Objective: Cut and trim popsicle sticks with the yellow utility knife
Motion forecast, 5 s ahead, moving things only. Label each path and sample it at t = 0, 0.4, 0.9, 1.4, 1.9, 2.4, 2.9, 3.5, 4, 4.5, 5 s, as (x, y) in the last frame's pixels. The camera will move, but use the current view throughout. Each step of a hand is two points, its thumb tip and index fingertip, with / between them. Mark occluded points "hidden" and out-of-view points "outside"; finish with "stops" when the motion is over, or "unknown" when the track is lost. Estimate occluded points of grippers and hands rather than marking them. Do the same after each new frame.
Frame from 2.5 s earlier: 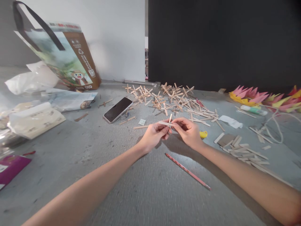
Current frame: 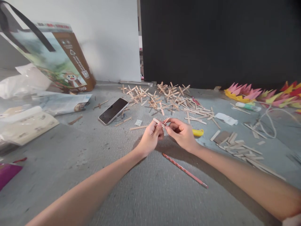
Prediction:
single popsicle stick: (159, 122) (158, 123) (158, 124) (158, 123) (160, 122) (160, 123) (159, 124) (161, 123) (162, 124) (165, 125) (173, 125)
left hand: (164, 122)/(163, 128) (164, 121)/(160, 129) (164, 122)/(158, 130) (164, 122)/(160, 130) (165, 125)/(165, 126) (165, 126)/(164, 127) (162, 122)/(162, 129) (164, 124)/(164, 127) (164, 125)/(162, 126) (166, 125)/(162, 126) (168, 128)/(167, 126)

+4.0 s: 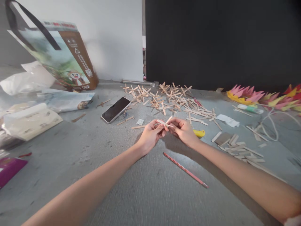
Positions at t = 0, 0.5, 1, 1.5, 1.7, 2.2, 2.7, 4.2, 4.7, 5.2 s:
yellow utility knife: (199, 133) (199, 133) (199, 133) (199, 133) (199, 133) (199, 133) (199, 133) (182, 130) stops
popsicle stick cross: (166, 124) (168, 124) (170, 125) (169, 125) (170, 124) (158, 118) (155, 120) (158, 119) stops
single popsicle stick: (164, 124) (167, 124) (174, 124) (175, 125) (176, 126) (179, 116) (166, 125) (171, 122) stops
left hand: (166, 124)/(164, 126) (168, 124)/(164, 126) (170, 127)/(169, 126) (170, 127)/(167, 124) (170, 127)/(165, 123) (161, 122)/(156, 121) (152, 129)/(160, 120) (169, 126)/(168, 133) (171, 127)/(170, 133) (172, 128)/(170, 134)
right hand: (167, 126)/(167, 127) (168, 127)/(168, 128) (170, 124)/(170, 126) (170, 126)/(171, 127) (171, 125)/(172, 126) (177, 119)/(178, 122) (171, 121)/(170, 124) (188, 132)/(178, 124) stops

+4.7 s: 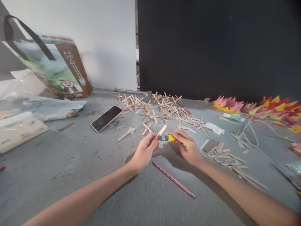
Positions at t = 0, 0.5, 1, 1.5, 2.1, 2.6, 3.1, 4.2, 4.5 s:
left hand: (160, 136)/(159, 142) (160, 137)/(159, 143) (160, 137)/(159, 145) (161, 138)/(160, 146) (160, 137)/(160, 145) (161, 139)/(161, 146) stops

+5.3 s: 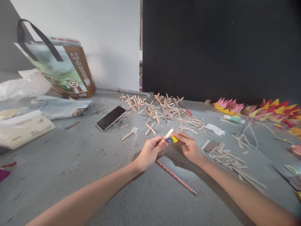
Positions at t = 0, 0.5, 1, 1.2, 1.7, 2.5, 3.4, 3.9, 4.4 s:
left hand: (166, 139)/(165, 147) (166, 139)/(164, 147) (165, 140)/(166, 148) (167, 143)/(164, 151) (168, 145)/(164, 152) stops

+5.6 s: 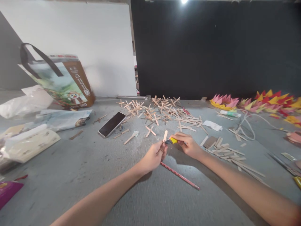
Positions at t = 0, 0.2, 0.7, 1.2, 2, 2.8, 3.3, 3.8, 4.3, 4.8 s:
yellow utility knife: (174, 140) (174, 140) (175, 140) (178, 133) (178, 138) (177, 141) (176, 132) (183, 134) stops
single popsicle stick: (165, 137) (165, 136) (163, 135) (163, 135) (164, 136) (161, 134) (163, 134) (136, 124) (139, 124) (139, 123)
left hand: (168, 143)/(164, 151) (167, 143)/(164, 151) (164, 141)/(163, 150) (163, 140)/(161, 142) (164, 144)/(164, 144) (161, 141)/(160, 140) (162, 140)/(159, 144) (137, 128)/(139, 134) (152, 130)/(144, 133) (152, 131)/(142, 133)
right hand: (177, 140)/(168, 139) (177, 140)/(168, 138) (179, 140)/(171, 139) (179, 134)/(174, 131) (168, 141)/(168, 141) (169, 139)/(168, 140) (173, 133)/(170, 129) (155, 134)/(156, 136) (158, 131)/(158, 133) (158, 131)/(157, 131)

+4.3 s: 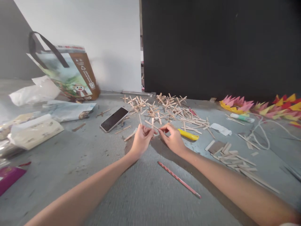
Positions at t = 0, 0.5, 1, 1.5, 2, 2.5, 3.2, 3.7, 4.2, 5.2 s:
popsicle stick cross: (152, 126) (153, 127) (153, 128) (154, 127) (153, 127) (157, 136) (157, 133) (159, 136) (158, 138) (161, 138)
single popsicle stick: (141, 121) (140, 120) (141, 120) (143, 121) (141, 120) (156, 130) (160, 129) (156, 126) (151, 131) (155, 126)
left hand: (154, 129)/(146, 131) (154, 130)/(144, 131) (154, 129)/(144, 132) (154, 129)/(145, 133) (154, 129)/(145, 132) (160, 141)/(161, 137) (159, 134)/(160, 137) (163, 137)/(162, 142) (162, 141)/(162, 141) (160, 142)/(161, 141)
right hand: (160, 130)/(160, 133) (161, 130)/(160, 130) (163, 129)/(160, 129) (163, 129)/(160, 129) (162, 130)/(160, 129) (158, 128)/(157, 125) (166, 126)/(164, 125) (166, 128)/(163, 126) (164, 134)/(158, 131) (165, 130)/(159, 126)

